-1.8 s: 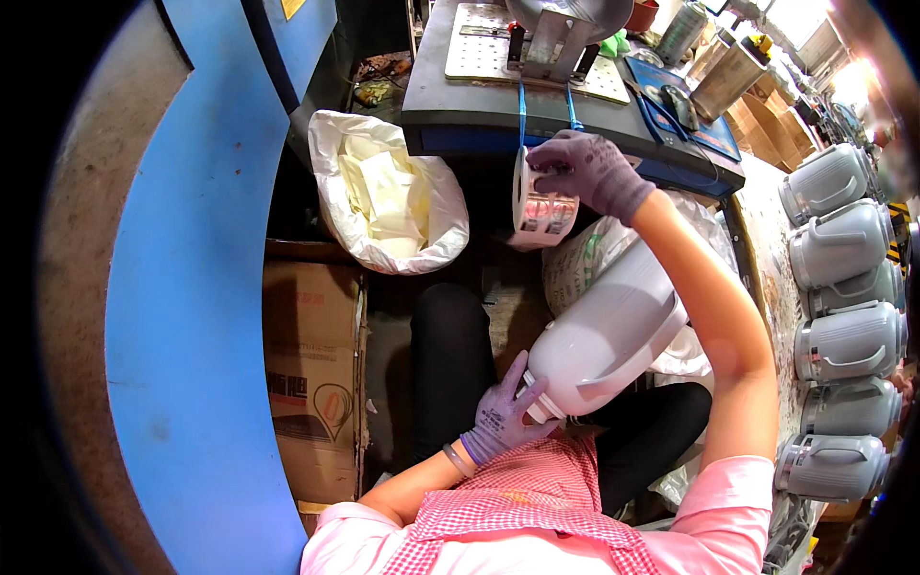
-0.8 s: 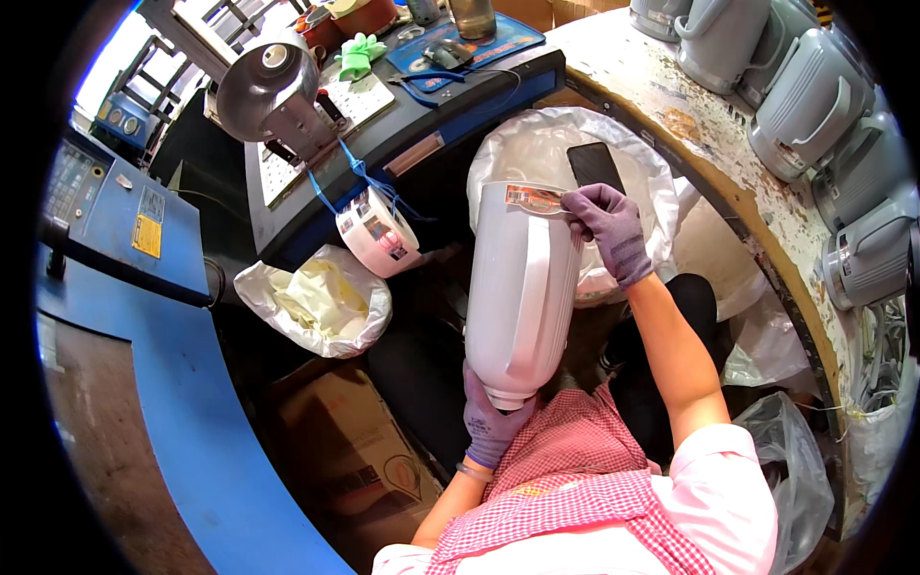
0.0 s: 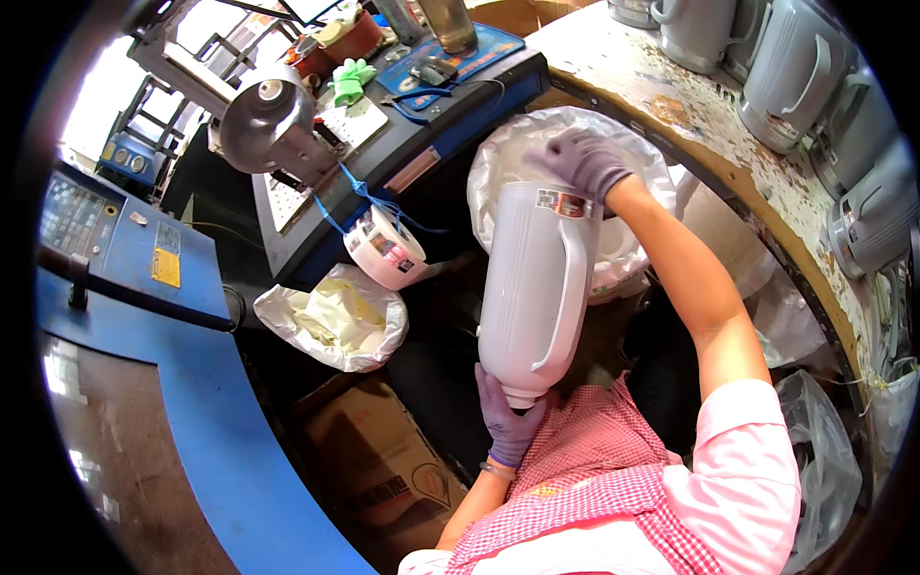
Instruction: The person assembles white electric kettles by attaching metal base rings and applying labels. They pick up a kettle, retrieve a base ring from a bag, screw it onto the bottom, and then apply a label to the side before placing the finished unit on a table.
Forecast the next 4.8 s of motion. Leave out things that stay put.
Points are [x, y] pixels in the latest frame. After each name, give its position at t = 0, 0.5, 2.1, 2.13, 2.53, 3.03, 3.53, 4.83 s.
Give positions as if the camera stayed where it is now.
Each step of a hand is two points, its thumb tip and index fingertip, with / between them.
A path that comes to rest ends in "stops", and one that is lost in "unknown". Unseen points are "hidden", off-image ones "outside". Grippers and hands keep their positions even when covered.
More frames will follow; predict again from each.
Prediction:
white kettle body: [538, 290] [483, 244] [526, 416] [533, 417] [513, 403] [575, 424] [566, 455] [597, 470]
white U-shaped carry handle: hidden hidden hidden hidden [894, 303] hidden [585, 349] [602, 332]
left hand: [539, 394]/[485, 369] [259, 287]/[269, 249] [411, 433]/[401, 315] [427, 427]/[422, 313] [410, 447]/[372, 348] [573, 446]/[530, 380] [573, 475]/[534, 434] [566, 438]/[574, 441]
right hand: [535, 163]/[556, 157] [615, 200]/[607, 174] [567, 414]/[536, 341] [585, 400]/[565, 336] [877, 327]/[881, 321] [889, 307]/[897, 293] [668, 380]/[653, 370] [691, 376]/[649, 355]

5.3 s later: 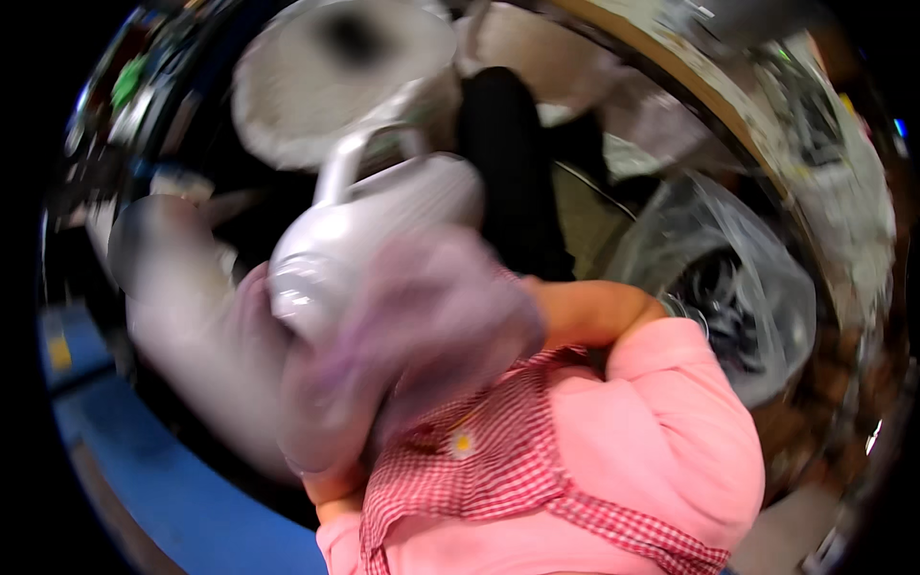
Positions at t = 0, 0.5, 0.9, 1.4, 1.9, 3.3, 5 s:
white kettle body: [367, 237] [432, 254] [328, 227] [333, 252] [267, 268] [462, 121] hidden
white U-shaped carry handle: [272, 288] [229, 409] [185, 403] [231, 416] [201, 424] [243, 346] hidden
metal base ring: hidden hidden [685, 258] [527, 106] [533, 98] hidden outside
left hand: [361, 338]/[262, 274] [301, 344]/[272, 289] [201, 334]/[185, 306] [248, 349]/[237, 319] [248, 335]/[239, 315] [345, 301]/[251, 189] [219, 369]/[200, 343]
right hand: [396, 375]/[343, 288] [665, 324]/[680, 313] [704, 293]/[732, 242] [561, 163]/[546, 105] [542, 172]/[522, 117] [672, 133]/[593, 115] outside

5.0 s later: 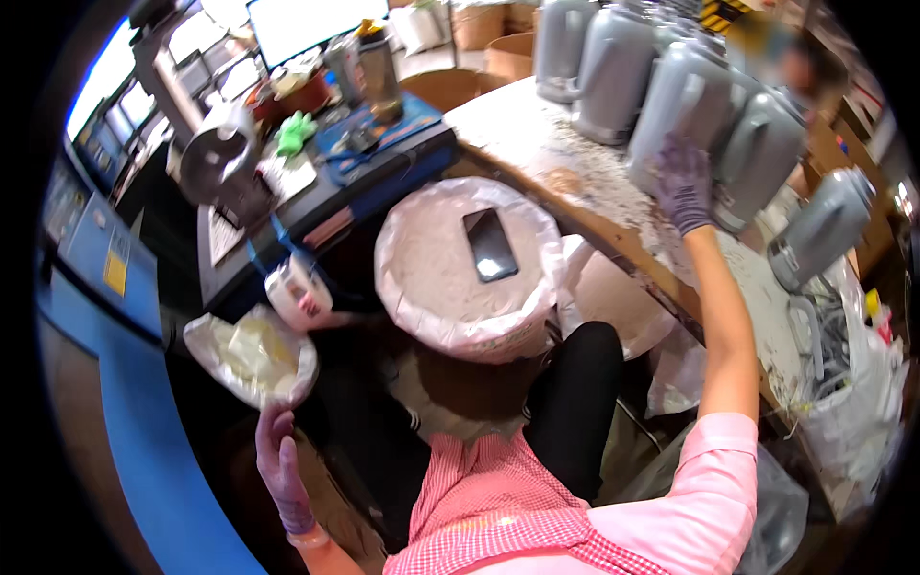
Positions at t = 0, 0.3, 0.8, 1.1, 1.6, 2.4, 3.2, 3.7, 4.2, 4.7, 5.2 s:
white kettle body: hidden hidden hidden hidden hidden hidden hidden outside [332, 571] [371, 393] [469, 485]
left hand: [290, 452]/[275, 420] [276, 480]/[261, 457] [288, 503]/[295, 496] [335, 564]/[349, 562] [316, 546]/[329, 543] outside/[366, 568] outside/[364, 569] outside [330, 573]/[332, 563] [261, 460]/[294, 407] [491, 493]/[496, 369]
right hand: [648, 180]/[648, 154] [644, 169]/[643, 139] [485, 308]/[485, 303] [500, 322]/[496, 308] [459, 279]/[451, 258] [499, 272]/[491, 267] [495, 272]/[485, 258] [490, 307]/[480, 292] [464, 373]/[448, 363] [490, 427]/[471, 410] [518, 471]/[495, 407]

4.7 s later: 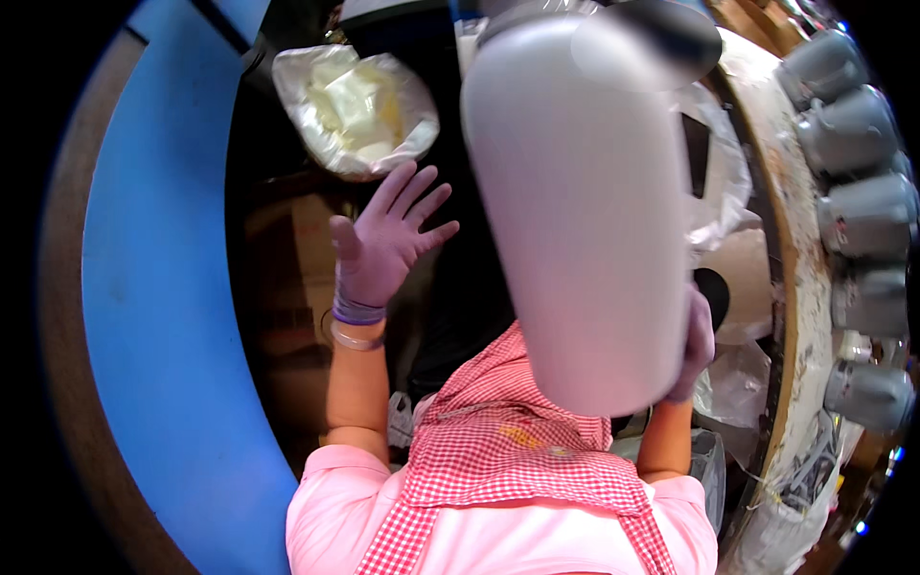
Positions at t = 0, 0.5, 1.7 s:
white kettle body: [586, 216] [729, 426] [592, 240]
left hand: [351, 211]/[430, 163] [662, 420]/[743, 304] [572, 284]/[554, 170]
right hand: [636, 328]/[641, 301] [698, 413]/[752, 349] [670, 90]/[672, 80]

